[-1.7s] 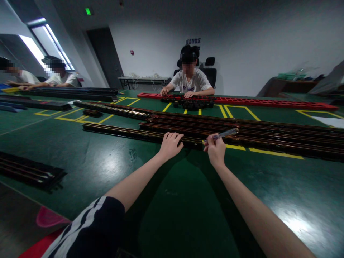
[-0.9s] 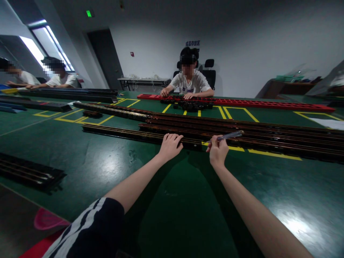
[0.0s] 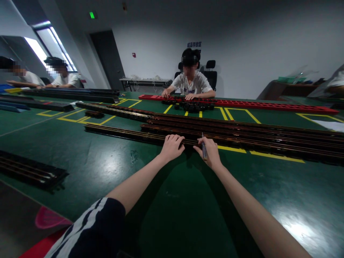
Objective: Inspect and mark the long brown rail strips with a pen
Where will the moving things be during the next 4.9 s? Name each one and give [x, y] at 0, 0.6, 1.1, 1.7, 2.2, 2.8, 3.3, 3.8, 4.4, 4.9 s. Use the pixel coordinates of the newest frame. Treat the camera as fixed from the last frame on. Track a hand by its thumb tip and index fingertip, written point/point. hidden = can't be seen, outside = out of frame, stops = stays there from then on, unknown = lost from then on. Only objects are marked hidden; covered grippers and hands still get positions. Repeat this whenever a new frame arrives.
long brown rail strip: [144, 138] [145, 137] [150, 139] [150, 139] [158, 139] [158, 139] [166, 141] [166, 141] [175, 142] [176, 142]
left hand: [182, 144]/[184, 139] [179, 143]/[184, 137] [176, 143]/[182, 137] stops
right hand: [195, 145]/[198, 145] [198, 148]/[200, 145] [204, 151]/[200, 146] [199, 148]/[199, 146] [205, 152]/[201, 145] [200, 148]/[198, 145] [204, 153]/[200, 146] [200, 148]/[199, 146] stops

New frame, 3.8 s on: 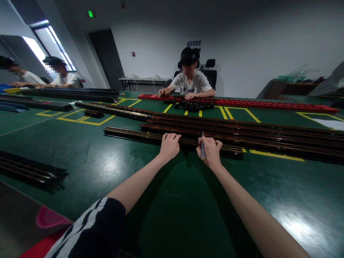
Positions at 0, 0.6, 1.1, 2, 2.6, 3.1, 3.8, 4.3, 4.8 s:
long brown rail strip: [166, 140] [175, 142] [176, 142] [188, 145] [194, 145] [201, 147] stops

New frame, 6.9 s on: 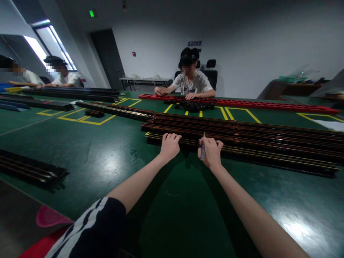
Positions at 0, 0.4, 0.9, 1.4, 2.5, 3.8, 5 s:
grey marking pen: [203, 149] [201, 149] [202, 149] [201, 149] [202, 149] [204, 149] [211, 141]
long brown rail strip: [227, 151] [228, 151] [237, 153] [241, 154] [248, 156] [248, 156] [256, 156]
left hand: [175, 142]/[182, 137] [175, 141]/[182, 137] [176, 141]/[182, 137] [176, 141]/[182, 137] [175, 141]/[182, 137] [175, 141]/[180, 138] [177, 136]/[178, 144]
right hand: [202, 149]/[200, 146] [201, 148]/[199, 146] [202, 150]/[199, 147] [201, 150]/[198, 146] [203, 153]/[198, 146] [204, 151]/[200, 145] [202, 134]/[200, 133]

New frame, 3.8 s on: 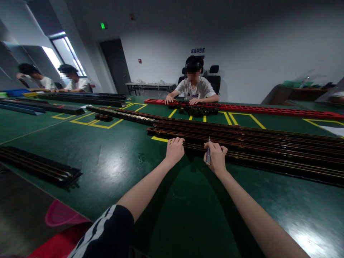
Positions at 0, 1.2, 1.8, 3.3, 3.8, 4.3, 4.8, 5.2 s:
grey marking pen: [209, 153] [215, 146] [206, 136] [201, 141] [201, 138] [202, 139] [204, 138] [206, 139]
long brown rail strip: [253, 162] [260, 162] [257, 162] [256, 161] [255, 160] [257, 161] stops
right hand: [208, 156]/[204, 149] [207, 139]/[204, 138] [195, 135]/[197, 138] [191, 143]/[191, 144] [192, 141]/[192, 143] [192, 142]/[192, 143] [193, 141]/[193, 143] [195, 141]/[195, 143]

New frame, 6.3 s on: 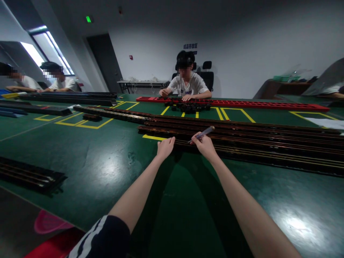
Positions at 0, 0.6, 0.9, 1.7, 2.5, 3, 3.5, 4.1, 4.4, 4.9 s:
grey marking pen: [203, 134] [203, 135] [202, 135] [203, 135] [203, 135] [206, 134] [213, 135] stops
long brown rail strip: [247, 156] [247, 155] [247, 155] [248, 155] [247, 153] [250, 156] [256, 157] stops
left hand: [174, 137]/[175, 145] [174, 137]/[175, 145] [174, 137]/[176, 146] [174, 137]/[176, 144] [172, 137]/[173, 140] [181, 145]/[185, 140] [190, 148]/[190, 139] [191, 149]/[190, 143] stops
right hand: [192, 137]/[192, 140] [192, 138]/[192, 141] [192, 138]/[192, 140] [192, 138]/[192, 140] [192, 139]/[191, 141] [194, 138]/[194, 140] [199, 139]/[200, 141] stops

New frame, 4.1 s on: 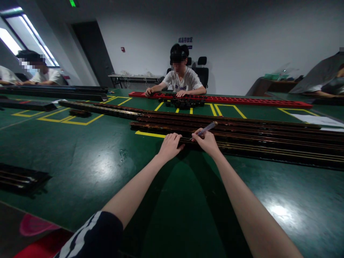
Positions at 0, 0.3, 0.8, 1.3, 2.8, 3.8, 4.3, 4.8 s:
left hand: [183, 144]/[182, 138] [183, 144]/[182, 138] [183, 145]/[181, 138] [181, 144]/[180, 138] [181, 144]/[181, 138] [176, 143]/[181, 137] stops

